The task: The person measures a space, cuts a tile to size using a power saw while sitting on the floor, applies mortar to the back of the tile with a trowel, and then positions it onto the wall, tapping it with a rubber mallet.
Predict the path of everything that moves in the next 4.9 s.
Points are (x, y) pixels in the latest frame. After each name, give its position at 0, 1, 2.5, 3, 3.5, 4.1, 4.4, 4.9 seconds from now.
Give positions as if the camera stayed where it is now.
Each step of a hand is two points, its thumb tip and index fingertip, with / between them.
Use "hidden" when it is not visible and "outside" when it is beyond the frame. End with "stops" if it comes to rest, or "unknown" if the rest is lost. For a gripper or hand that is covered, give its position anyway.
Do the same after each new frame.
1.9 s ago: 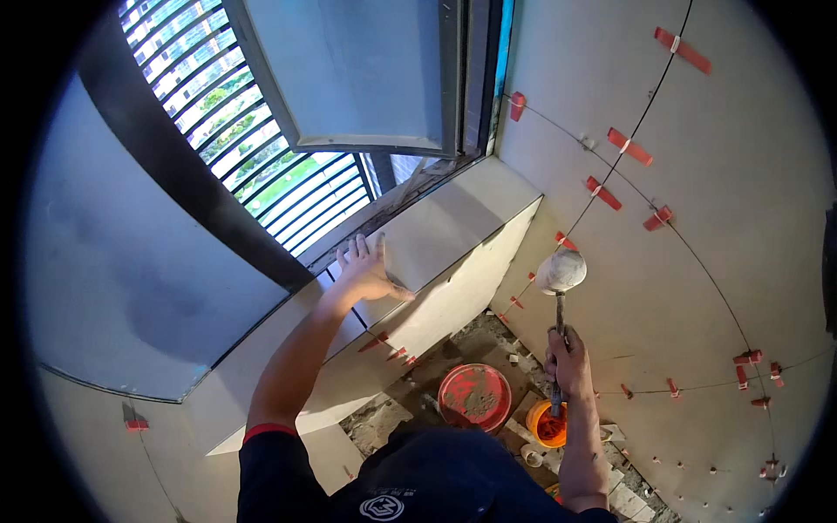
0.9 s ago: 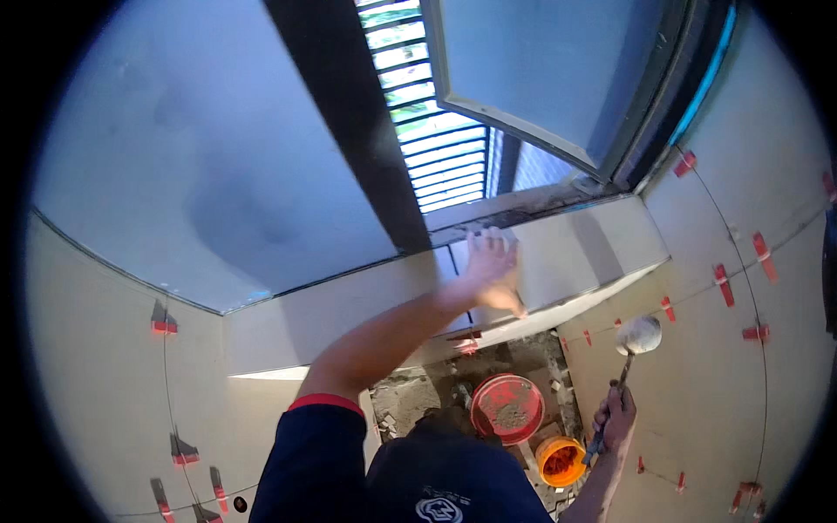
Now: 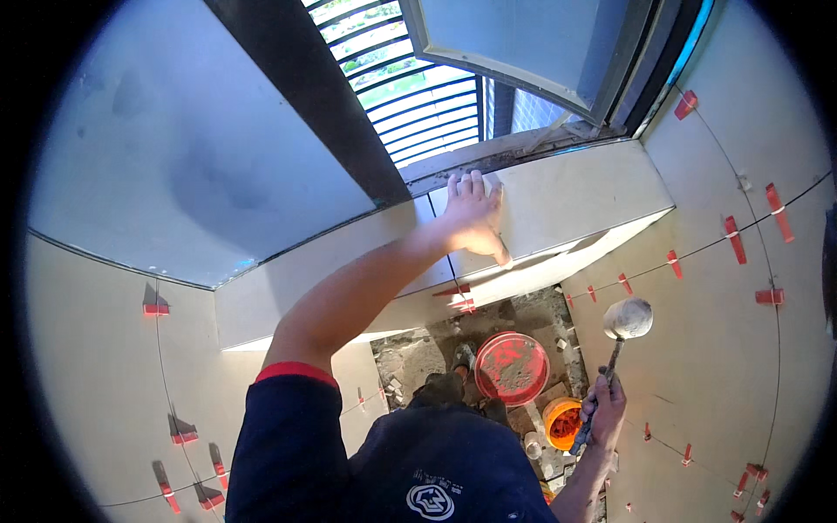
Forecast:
white-headed rubber mallet: (615, 353) (651, 199) (554, 190) (564, 198) (539, 197) (512, 203) (508, 194) (531, 192)
left hand: (500, 263)/(493, 184) (551, 251)/(505, 184) (541, 249)/(497, 183) (461, 275)/(446, 199) (462, 278)/(447, 203) (464, 270)/(445, 204) (459, 267)/(445, 205) (459, 260)/(442, 207)
right hand: (602, 379)/(600, 373) (657, 210)/(652, 193) (566, 226)/(568, 210) (569, 228)/(571, 207) (551, 231)/(550, 214) (531, 236)/(528, 214) (526, 230)/(523, 210) (547, 226)/(544, 212)

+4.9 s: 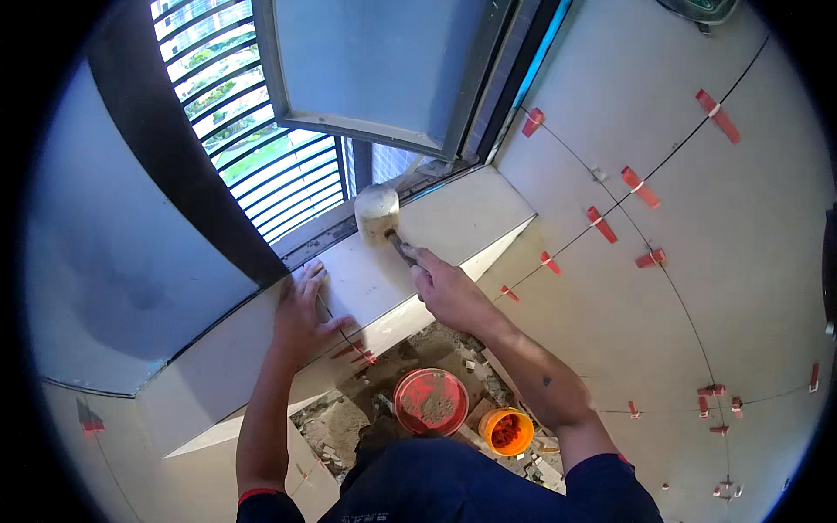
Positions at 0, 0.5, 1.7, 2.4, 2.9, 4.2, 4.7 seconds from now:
white-headed rubber mallet: (395, 241) (390, 245) (393, 245) (399, 233) (405, 231) (486, 189) (449, 207)
left hand: (346, 318)/(318, 272) (346, 317)/(320, 271) (314, 295)/(315, 273) stops
right hand: (416, 269)/(411, 255) (412, 275)/(407, 262) (414, 272)/(408, 258) (416, 259)/(410, 247) (424, 247)/(417, 232) (492, 204)/(491, 196) (458, 228)/(454, 218)

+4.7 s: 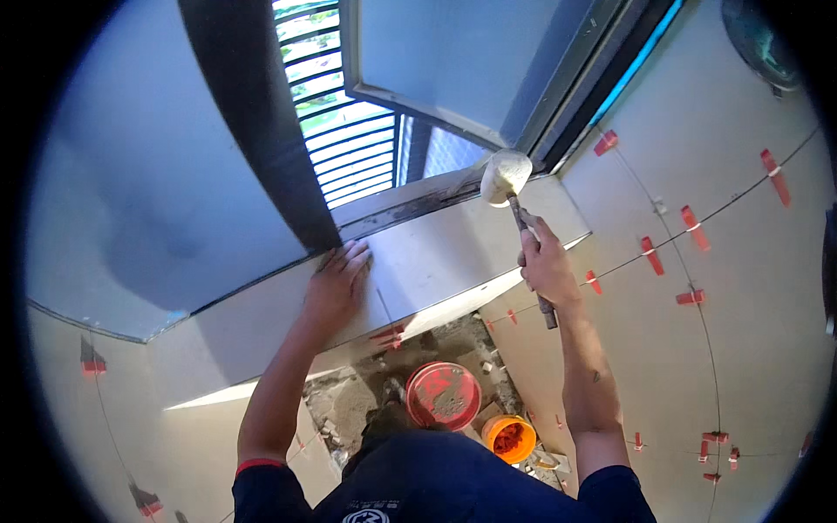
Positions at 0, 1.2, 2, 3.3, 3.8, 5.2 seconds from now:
white-headed rubber mallet: (517, 211) (444, 241) (447, 233) (534, 198) (502, 211) (573, 195)
right hand: (522, 233)/(519, 223) (460, 265)/(456, 247) (470, 255)/(465, 243) (539, 222)/(532, 208) (514, 232)/(508, 222) (587, 196)/(580, 192)

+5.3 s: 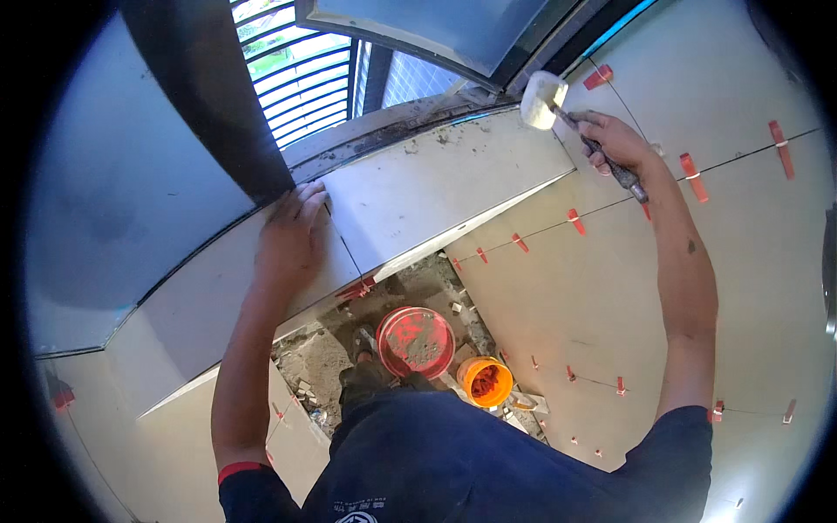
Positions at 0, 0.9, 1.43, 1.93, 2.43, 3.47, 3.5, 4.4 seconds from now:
white-headed rubber mallet: (566, 119) (446, 141) (422, 160) (419, 172) (471, 149) (531, 125) (531, 127) (443, 188)
right hand: (579, 128)/(568, 122) (481, 170)/(463, 159) (455, 184)/(438, 169) (452, 187)/(434, 178) (499, 163)/(485, 152) (558, 139)/(539, 124) (549, 146)/(531, 133) (463, 216)/(455, 194)

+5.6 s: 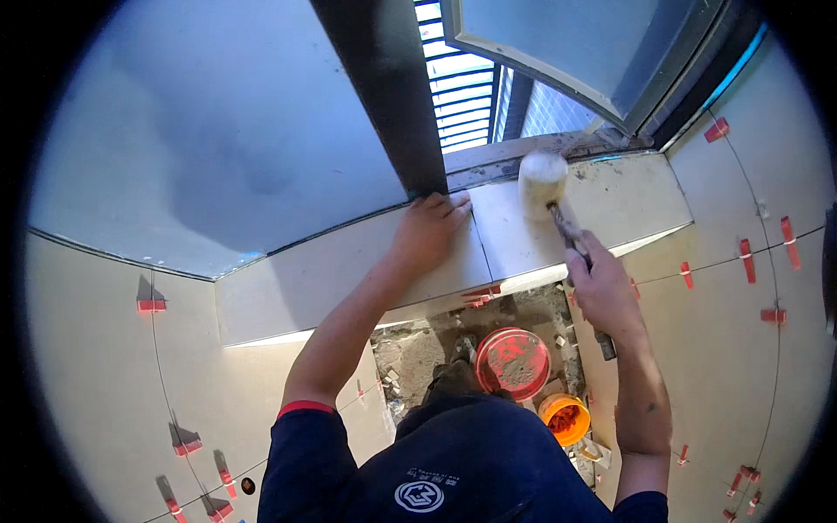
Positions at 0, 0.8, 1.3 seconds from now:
white-headed rubber mallet: (558, 218) (585, 240) (550, 217)
left hand: (446, 234)/(465, 205) (503, 356)/(508, 345) (425, 253)/(427, 255)
right hand: (577, 252)/(575, 236) (582, 284)/(577, 282) (501, 258)/(502, 257)

